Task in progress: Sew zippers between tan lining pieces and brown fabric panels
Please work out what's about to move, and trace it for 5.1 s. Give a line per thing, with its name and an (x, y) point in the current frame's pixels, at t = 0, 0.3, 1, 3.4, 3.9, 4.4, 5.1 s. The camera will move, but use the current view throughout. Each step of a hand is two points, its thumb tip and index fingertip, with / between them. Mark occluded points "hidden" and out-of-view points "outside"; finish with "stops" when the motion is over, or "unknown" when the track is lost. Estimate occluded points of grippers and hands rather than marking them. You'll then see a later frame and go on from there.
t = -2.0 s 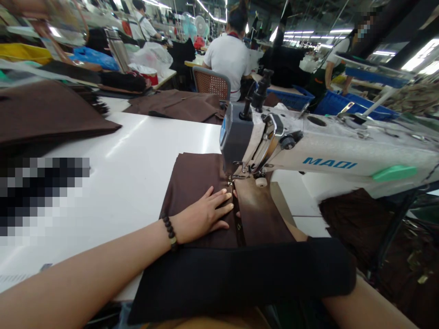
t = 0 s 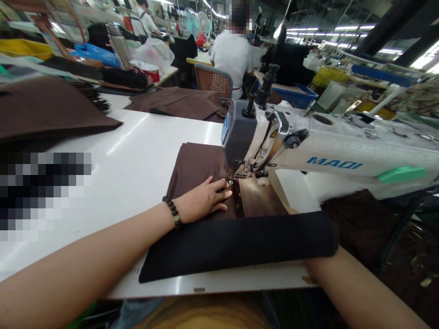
brown fabric panel with zipper and tan lining: (232, 212) (233, 231) (237, 231) (237, 261) (236, 259) (234, 257) (228, 252)
left hand: (227, 208)/(233, 197) (214, 301)/(235, 244) (217, 253)/(230, 226) (226, 284)/(236, 256) (231, 286)/(239, 256) (231, 287)/(239, 257) (235, 293)/(239, 257)

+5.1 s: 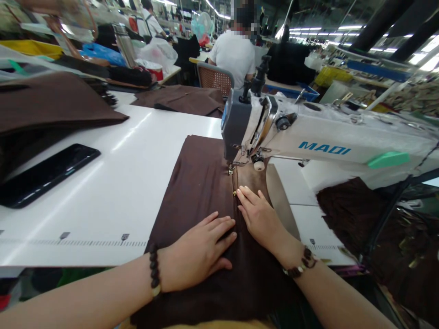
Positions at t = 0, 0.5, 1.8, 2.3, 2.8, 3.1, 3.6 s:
brown fabric panel with zipper and tan lining: (226, 233) (225, 228) (221, 202) (221, 196) stops
left hand: (232, 267)/(236, 237) (232, 262)/(237, 236) (227, 217)/(235, 203) (227, 211)/(234, 199) (231, 217)/(237, 199) stops
right hand: (241, 205)/(235, 191) (241, 204)/(235, 190) (237, 179)/(234, 170) (239, 188)/(234, 173) (240, 185)/(234, 178) stops

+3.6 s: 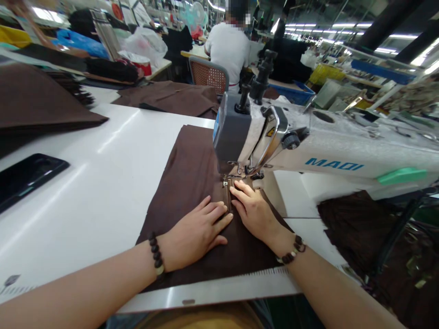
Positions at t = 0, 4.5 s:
brown fabric panel with zipper and tan lining: (216, 210) (281, 193)
left hand: (228, 240)/(234, 219) (223, 183)/(223, 186)
right hand: (236, 199)/(229, 188) (260, 247)/(250, 226)

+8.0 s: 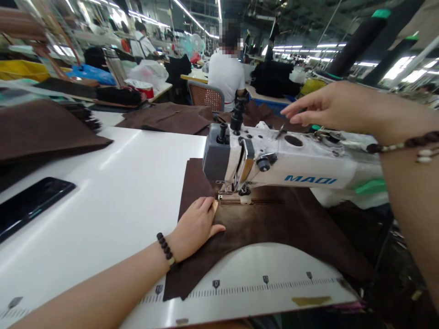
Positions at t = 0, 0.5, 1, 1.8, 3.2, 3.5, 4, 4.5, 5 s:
brown fabric panel with zipper and tan lining: (257, 219) (256, 219) (254, 218) (255, 217) (254, 215) (253, 215) (254, 215) (263, 244) (241, 254)
left hand: (224, 229)/(218, 204) (225, 230)/(218, 205) (227, 229)/(219, 205) (226, 228)/(218, 205) (225, 224)/(217, 203) (226, 221)/(217, 202) (227, 220)/(219, 203) (214, 213)/(216, 200) (219, 231)/(223, 213)

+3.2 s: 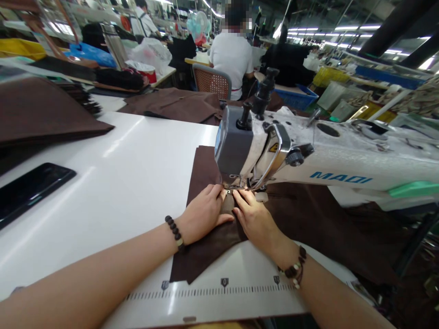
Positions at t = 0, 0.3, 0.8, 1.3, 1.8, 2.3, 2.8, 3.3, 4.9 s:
brown fabric panel with zipper and tan lining: (264, 212) (263, 212) (264, 212) (274, 243) (250, 252) (244, 247) (251, 267) (253, 291) (248, 283)
left hand: (233, 220)/(224, 197) (234, 217)/(225, 196) (235, 215)/(226, 197) (222, 208)/(223, 193) (226, 226)/(231, 208) (224, 225)/(231, 210) (209, 301)/(222, 277) outside/(237, 317) (193, 299)/(188, 297)
right hand: (236, 207)/(232, 191) (236, 205)/(232, 191) (236, 204)/(232, 191) (256, 217)/(250, 210) (244, 224)/(233, 207) (242, 223)/(232, 206) (255, 229)/(249, 247) outside/(243, 315) outside/(230, 317)

